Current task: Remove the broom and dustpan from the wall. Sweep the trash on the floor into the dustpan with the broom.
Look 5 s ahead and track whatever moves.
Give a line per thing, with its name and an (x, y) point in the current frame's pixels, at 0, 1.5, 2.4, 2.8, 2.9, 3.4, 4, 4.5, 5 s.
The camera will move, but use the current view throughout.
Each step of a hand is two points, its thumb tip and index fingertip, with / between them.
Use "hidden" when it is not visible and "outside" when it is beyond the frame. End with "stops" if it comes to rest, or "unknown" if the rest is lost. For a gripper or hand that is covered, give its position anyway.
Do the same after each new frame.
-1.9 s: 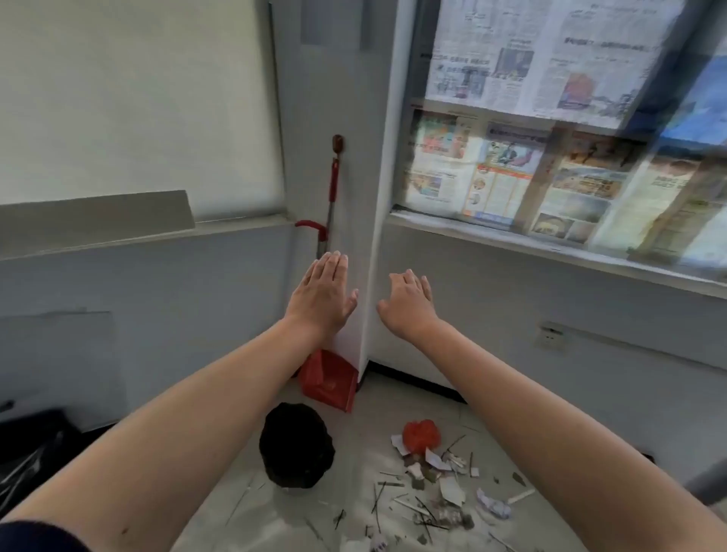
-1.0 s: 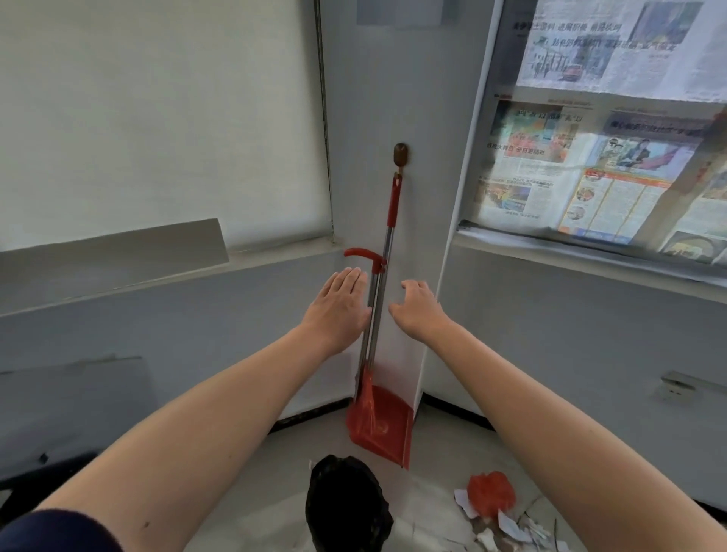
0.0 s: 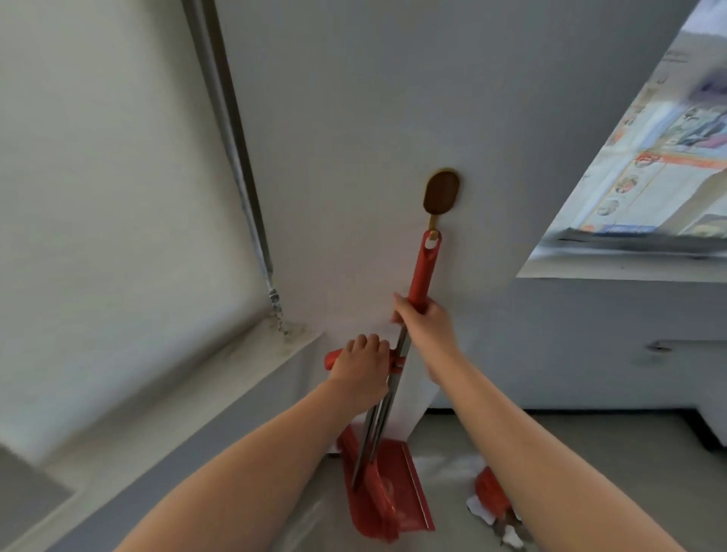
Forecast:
red broom with metal handle: (395, 376) outside outside outside outside outside outside outside outside
red long-handled dustpan: (389, 487) outside outside outside outside outside outside outside outside
crumpled red plastic bag: (491, 492) (491, 492) (491, 492) (491, 492) (491, 492) (491, 492) (491, 492) (491, 492) outside
left hand: (385, 371)/(383, 347) (630, 482)/(582, 501) outside outside outside outside outside outside outside
right hand: (395, 299)/(396, 310) outside outside outside outside outside outside outside outside

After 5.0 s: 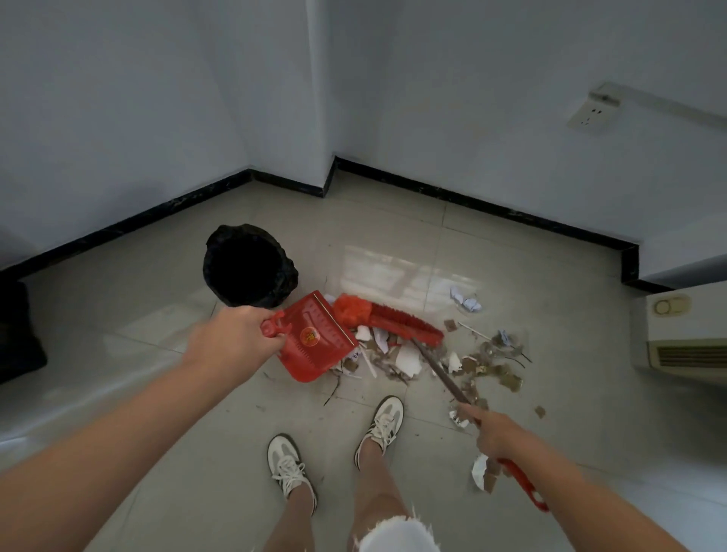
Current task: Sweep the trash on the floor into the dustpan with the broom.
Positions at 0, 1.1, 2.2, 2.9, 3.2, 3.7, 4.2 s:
red broom with metal handle: (441, 373) (406, 346) (329, 378) (431, 400) (497, 364) (569, 324) (554, 373)
red long-handled dustpan: (310, 337) (242, 360) (83, 464) (182, 413) (278, 370) (427, 294) (435, 276)
crumpled red plastic bag: (351, 311) (352, 319) (322, 372) (388, 360) (399, 351) stops
pile of paper scraps and twigs: (403, 359) (383, 359) (335, 403) (361, 415) (418, 373) (418, 373) (430, 370)
crumpled bluish-white paper: (466, 299) (466, 299) (466, 299) (466, 299) (466, 299) (466, 299) (438, 330)
left hand: (279, 330)/(271, 344) (194, 366)/(188, 371) (3, 471)/outside (141, 400)/(124, 405) (252, 351)/(249, 343) (384, 272)/(373, 266) (417, 253)/(404, 248)
right hand: (491, 425)/(462, 394) (461, 394)/(449, 368) (404, 414)/(382, 389) (528, 466)/(508, 429) (577, 451)/(566, 421) (579, 361)/(580, 363) (614, 436)/(598, 430)

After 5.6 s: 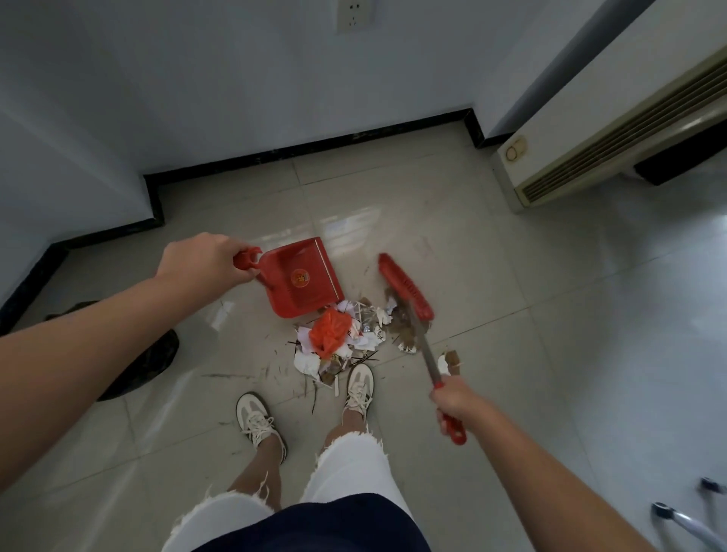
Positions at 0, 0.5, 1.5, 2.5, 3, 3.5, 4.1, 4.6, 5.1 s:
red broom with metal handle: (425, 347) (451, 407) (409, 400) (345, 294) (377, 374) (346, 332) (340, 487) outside (296, 497)
red long-handled dustpan: (300, 278) (255, 299) (274, 299) (159, 325) (192, 388) (193, 492) outside outside outside
pile of paper scraps and twigs: (358, 339) (324, 375) (351, 373) (293, 359) (322, 401) (331, 346) (331, 346) (331, 346) (324, 523)
white and brown cardboard scrap: (449, 363) (449, 363) (401, 351) (365, 334) stops
left hand: (257, 262)/(253, 250) (246, 254)/(229, 255) (212, 282)/(200, 265) (99, 340)/(96, 334) (110, 416)/(105, 435) outside outside outside outside
right hand: (441, 403)/(433, 403) (473, 477)/(466, 473) (392, 454)/(390, 430) (370, 334)/(359, 309) (445, 416)/(413, 384) (385, 350)/(381, 344) (404, 487)/(379, 478) (331, 542)/(296, 539) (347, 431)/(318, 446)

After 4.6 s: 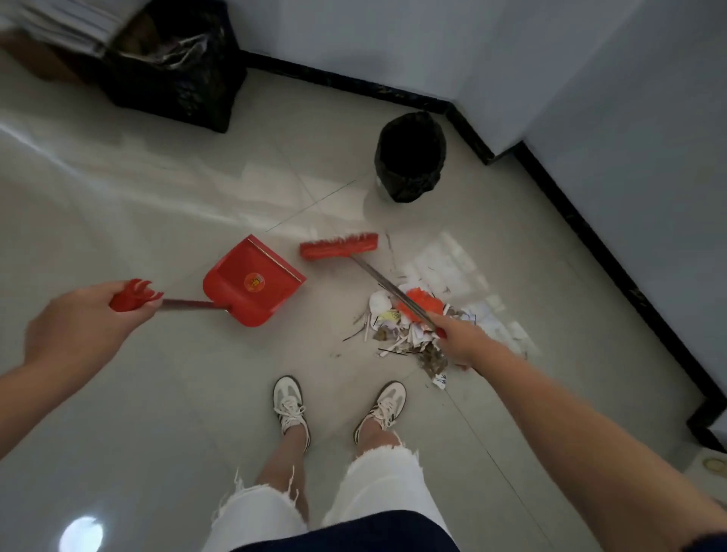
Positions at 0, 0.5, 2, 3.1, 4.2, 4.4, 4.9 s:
red broom with metal handle: (394, 290) (442, 302) (534, 316) (471, 335) (509, 398) (499, 406) (404, 381)
red long-handled dustpan: (254, 282) (242, 301) (353, 295) (369, 292) (307, 303) (314, 301) (317, 299)
crumpled red plastic bag: (421, 305) (421, 305) (421, 305) (425, 285) (334, 289) (338, 294) (339, 293)
pile of paper scraps and twigs: (409, 331) (433, 330) (461, 328) (437, 326) (377, 355) (377, 355) (362, 338)
white and brown cardboard scrap: (465, 355) (465, 355) (465, 355) (465, 355) (465, 355) (465, 355) (395, 320)
left hand: (147, 308)/(132, 291) (142, 313)/(135, 304) (303, 291)/(302, 273) (346, 272)/(336, 257) (269, 291)/(268, 279) (285, 287)/(282, 277) (310, 280)/(303, 269)
right hand: (441, 335)/(421, 310) (537, 320)/(493, 306) (656, 376)/(631, 347) (504, 394)/(497, 388) (538, 486)/(531, 477) (514, 473)/(510, 471) (403, 442)/(395, 446)

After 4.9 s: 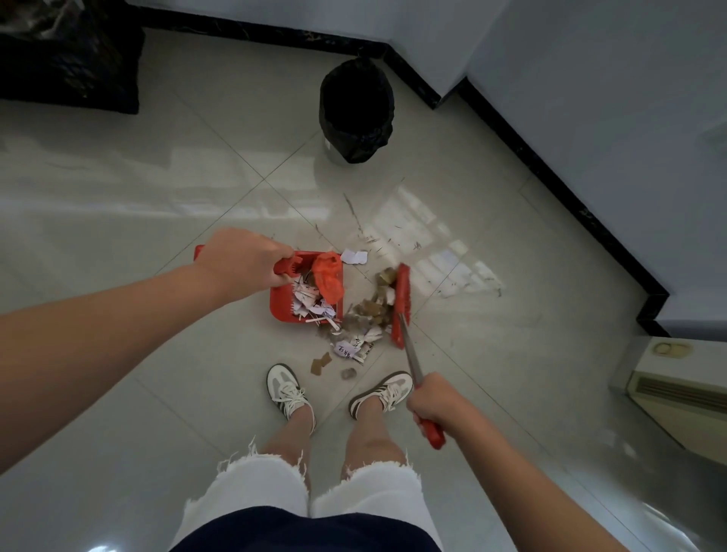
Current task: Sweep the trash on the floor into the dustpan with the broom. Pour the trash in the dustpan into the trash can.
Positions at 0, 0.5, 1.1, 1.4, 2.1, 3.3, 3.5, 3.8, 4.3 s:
red broom with metal handle: (410, 349) (362, 342) (445, 339) (482, 336) (553, 263) (548, 200) (545, 210) (539, 221) (546, 220)
red long-handled dustpan: (304, 288) (295, 291) (290, 300) (319, 293) (532, 138) (475, 35) (472, 39) (462, 47) (468, 19)
crumpled red plastic bag: (327, 277) (298, 273) (294, 283) (317, 274) (470, 147) (429, 78) (433, 84) (436, 92) (364, 135)
pile of paper scraps and twigs: (363, 319) (310, 327) (311, 330) (345, 308) (534, 134) (431, 39) (432, 50) (432, 64) (449, 61)
left hand: (293, 269)/(282, 258) (290, 268)/(275, 257) (272, 279)/(262, 264) (281, 242)/(261, 230) (338, 107)/(322, 115) (377, 189)/(388, 212) (394, 201)/(412, 223) (418, 220)/(442, 238) (441, 232)/(471, 252)
right hand: (422, 408)/(416, 414) (409, 406)/(399, 400) (498, 414)/(487, 405) (537, 411)/(529, 403) (587, 304)/(596, 298) (598, 234)/(602, 227) (596, 241)/(601, 232) (593, 252)/(594, 244) (602, 251)/(603, 243)

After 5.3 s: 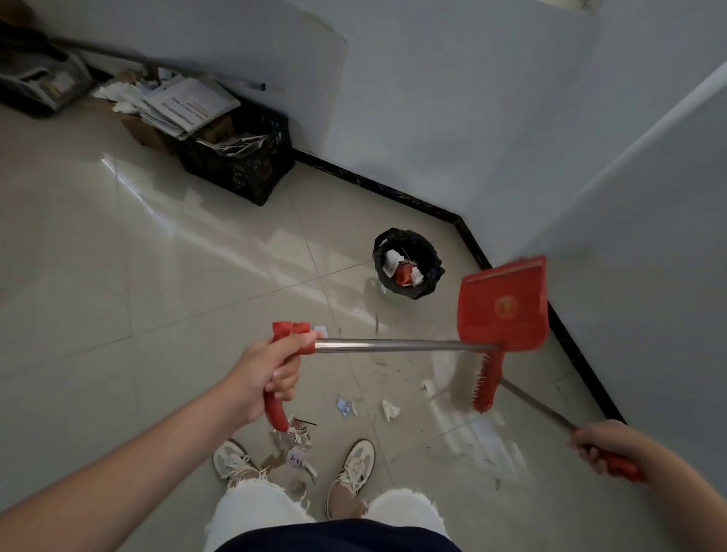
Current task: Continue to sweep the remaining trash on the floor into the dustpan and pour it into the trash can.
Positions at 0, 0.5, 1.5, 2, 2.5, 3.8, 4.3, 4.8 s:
red broom with metal handle: (536, 404) (509, 421) (317, 415) (291, 333) (309, 474) outside (183, 500) (180, 399)
red long-handled dustpan: (504, 307) (365, 356) (181, 305) (159, 320) (142, 333) (238, 386) (239, 349) (233, 338)
small heap of paper and cardboard bits: (295, 450) (295, 450) (295, 450) (295, 450) (285, 448) (289, 452) (289, 452) (279, 401)
left hand: (315, 336)/(324, 343) (315, 360)/(309, 362) (126, 294)/(116, 301) unknown
right hand: (581, 460)/(588, 457) (525, 467)/(521, 464) (340, 489)/(340, 473) (298, 384)/(306, 363) outside/(353, 522) outside (153, 481)/(156, 477) (114, 400)/(124, 398)

